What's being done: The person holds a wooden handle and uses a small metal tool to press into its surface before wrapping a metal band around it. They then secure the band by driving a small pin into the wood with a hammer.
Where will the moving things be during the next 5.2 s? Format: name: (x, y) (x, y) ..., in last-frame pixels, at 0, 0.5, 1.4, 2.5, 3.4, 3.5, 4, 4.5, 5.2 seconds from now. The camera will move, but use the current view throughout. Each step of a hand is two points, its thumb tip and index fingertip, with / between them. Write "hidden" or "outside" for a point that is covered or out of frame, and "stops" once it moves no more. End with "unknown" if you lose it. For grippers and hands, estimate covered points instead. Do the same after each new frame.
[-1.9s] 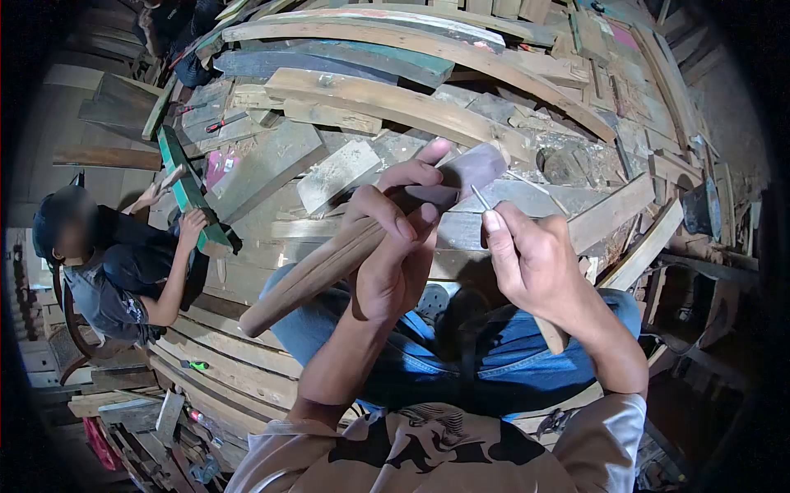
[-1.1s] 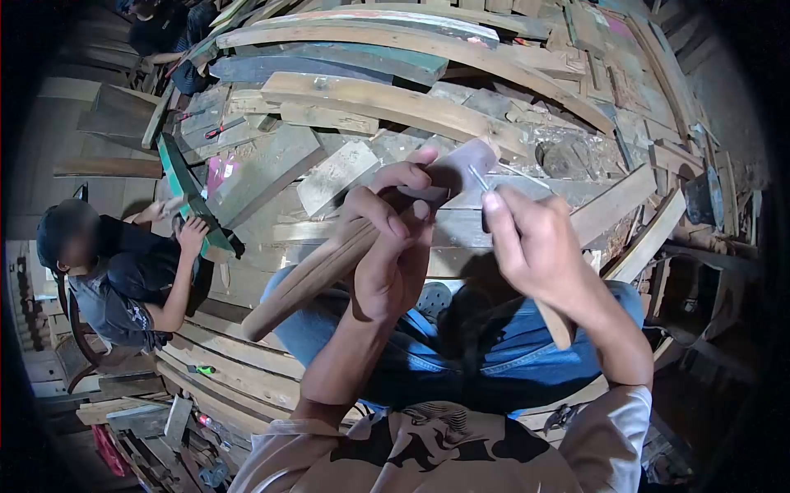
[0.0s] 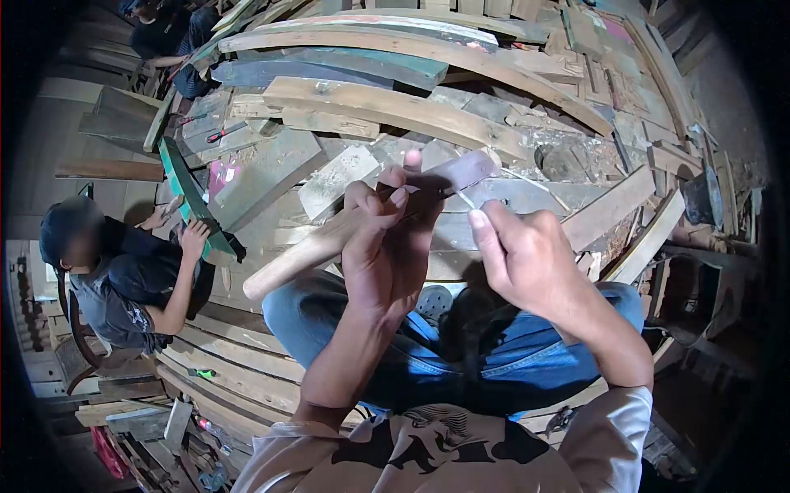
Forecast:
wooden stick wrapped in purple sandpaper: (352, 226) (355, 226) (366, 230) (354, 230) (338, 192) (345, 179) hidden hidden hidden
small metal carving tool with wooden handle: (512, 259) (513, 253) (525, 243) (494, 273) (471, 245) (484, 252) (476, 231) (477, 226) hidden
left hand: (399, 197)/(372, 203) (409, 201)/(378, 206) (414, 222)/(379, 223) (281, 211)/(302, 214) (279, 171)/(291, 188) (252, 157)/(297, 146) (283, 139)/(313, 147) (282, 142)/(319, 152) (288, 145)/(312, 171)
right hand: (474, 219)/(491, 229) (474, 210)/(489, 226) (488, 211)/(494, 207) (457, 255)/(468, 251) (454, 252)/(464, 249) (467, 258)/(475, 253) (457, 249)/(471, 242) (455, 239)/(472, 235) (467, 245)/(491, 243)

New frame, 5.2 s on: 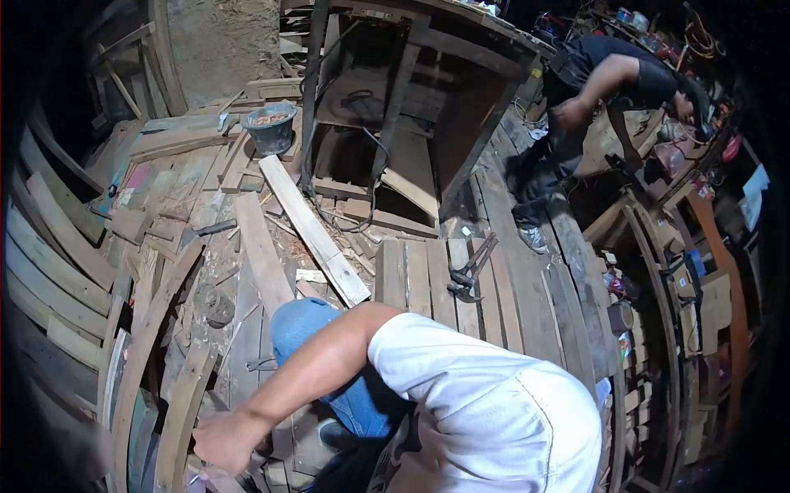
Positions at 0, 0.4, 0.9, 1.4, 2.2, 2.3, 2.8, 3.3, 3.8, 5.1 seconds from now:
wooden stick wrapped in purple sandpaper: hidden hidden (176, 479) (186, 487) (202, 470) (205, 467) outside outside outside (215, 486)
small metal carving tool with wooden handle: hidden hidden (197, 451) (168, 424) (198, 440) (209, 446) (208, 453) (213, 459) (211, 457) (200, 439)

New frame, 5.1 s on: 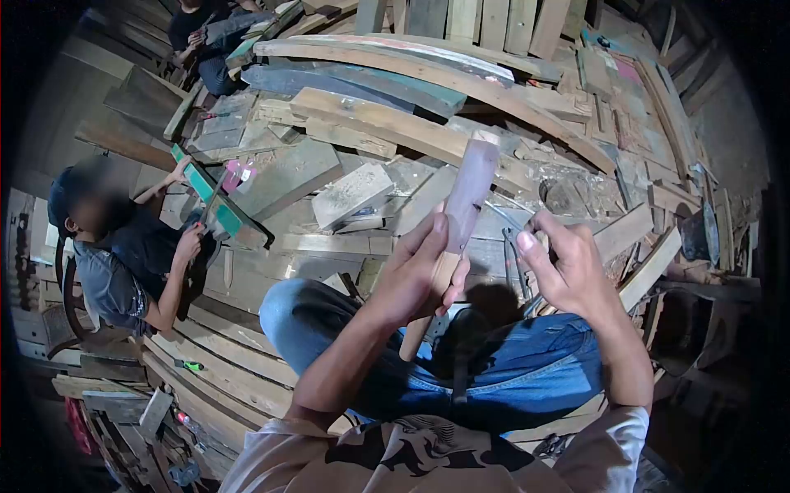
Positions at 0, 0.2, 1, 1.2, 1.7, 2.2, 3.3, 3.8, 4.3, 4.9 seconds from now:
wooden stick wrapped in purple sandpaper: (453, 244) (469, 260) (472, 258) (472, 257) (474, 247) (472, 255) (467, 244) stops
small metal carving tool with wooden handle: (541, 250) (543, 239) (550, 247) (551, 244) (557, 241) (567, 234) (558, 228) (555, 230) stops
left hand: (433, 206)/(464, 215) (464, 231)/(476, 207) (470, 239)/(478, 210) (472, 238)/(475, 206) (475, 232)/(473, 201) (481, 241)/(481, 206) (473, 237)/(469, 202) stops
right hand: (518, 237)/(530, 235) (519, 225)/(539, 223) (528, 231)/(547, 239) (528, 231)/(550, 242) (532, 227)/(547, 228) (541, 217)/(554, 221) (524, 212)/(531, 226) (523, 218)/(529, 235) (524, 219)/(533, 233) (522, 225)/(539, 232)

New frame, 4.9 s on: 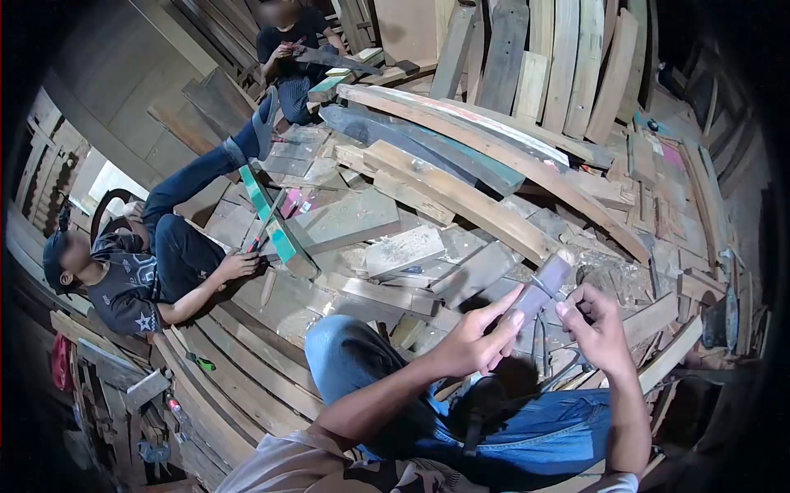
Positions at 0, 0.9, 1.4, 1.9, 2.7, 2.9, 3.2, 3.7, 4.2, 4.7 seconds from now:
wooden stick wrapped in purple sandpaper: (512, 320) (505, 319) (474, 293) (470, 290) (473, 291) (474, 291) (473, 292) (471, 292) (380, 260) (395, 277)
small metal carving tool with wooden handle: (583, 318) (560, 346) (545, 362) (542, 359) (543, 357) (543, 356) (541, 355) (540, 352) (535, 359) (519, 350)
left hand: (518, 315)/(521, 281) (520, 309)/(521, 283) (501, 281)/(499, 280) (494, 275)/(491, 273) (495, 277)/(495, 275) (496, 278)/(495, 276) (495, 278)/(496, 275) (495, 279)/(496, 276) (375, 226)/(387, 251) (360, 228)/(377, 259)
right hand: (558, 306)/(571, 314) (548, 309)/(540, 324) (518, 335)/(519, 351) (517, 333)/(519, 350) (516, 333)/(521, 350) (516, 333)/(521, 350) (516, 332)/(519, 349) (511, 323)/(509, 333) (506, 334)/(506, 340) (495, 342)/(497, 346)

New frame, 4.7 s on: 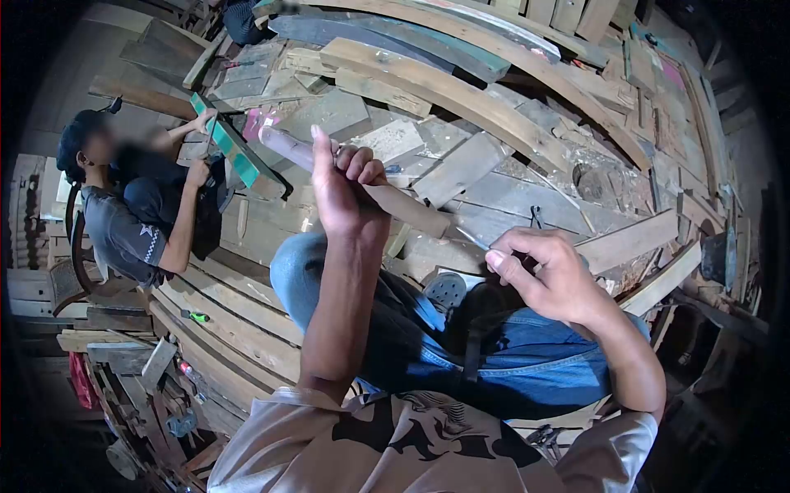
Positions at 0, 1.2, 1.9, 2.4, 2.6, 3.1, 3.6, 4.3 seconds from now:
wooden stick wrapped in purple sandpaper: (354, 179) (361, 180) (363, 175) (360, 178) (359, 178) (384, 177) (467, 184) (495, 203)
small metal carving tool with wooden handle: (525, 266) (527, 273) (529, 271) (526, 271) (525, 269) (549, 268) (559, 254) (582, 223)
left hand: (301, 125)/(329, 160) (310, 124)/(336, 143) (314, 122)/(338, 142) (313, 125)/(339, 142) (314, 124)/(339, 143) (344, 115)/(369, 137) (474, 149)/(485, 171) (522, 204)/(518, 180)
right hand: (493, 256)/(495, 259) (501, 263)/(500, 261) (502, 262)/(504, 260) (501, 266)/(500, 262) (500, 266)/(501, 260) (516, 252)/(522, 257) (537, 263)/(545, 238) (558, 216)/(573, 201)

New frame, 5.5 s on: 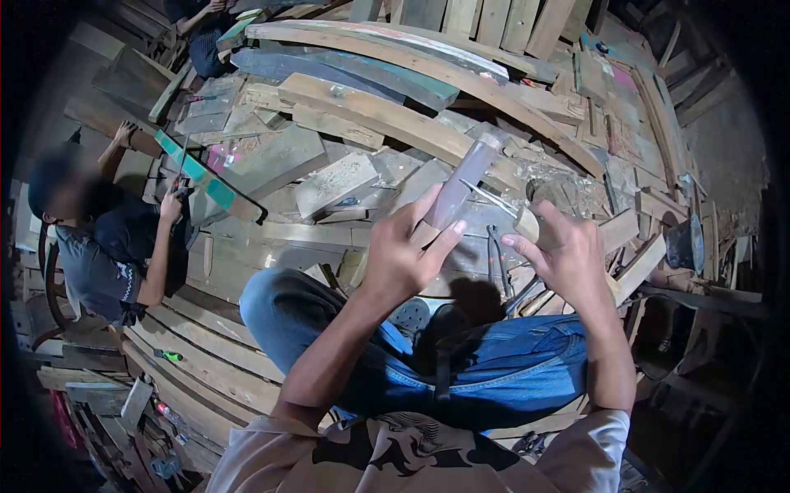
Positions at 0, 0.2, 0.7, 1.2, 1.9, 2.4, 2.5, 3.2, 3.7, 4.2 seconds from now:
wooden stick wrapped in purple sandpaper: (428, 232) (428, 231) (427, 233) (428, 232) (425, 233) (427, 232) (427, 232) (425, 230) (416, 241) (454, 227)
small metal carving tool with wooden handle: (531, 227) (532, 228) (533, 230) (533, 230) (535, 231) (527, 240) (539, 225) (531, 252) (525, 260) (552, 249)
left hand: (457, 227)/(434, 184) (457, 226)/(436, 183) (456, 227)/(436, 188) (457, 227)/(435, 185) (456, 228)/(434, 187) (457, 228)/(435, 186) (457, 227)/(436, 185) (443, 205)/(438, 187) (408, 206)/(432, 243) (460, 197)/(476, 221)
right hand: (508, 238)/(535, 215) (507, 236)/(533, 218) (514, 231)/(531, 217) (516, 226)/(531, 222) (516, 221)/(533, 227) (505, 236)/(526, 234) (517, 221)/(534, 221) (514, 239)/(523, 243) (503, 257)/(515, 252) (531, 243)/(529, 227)

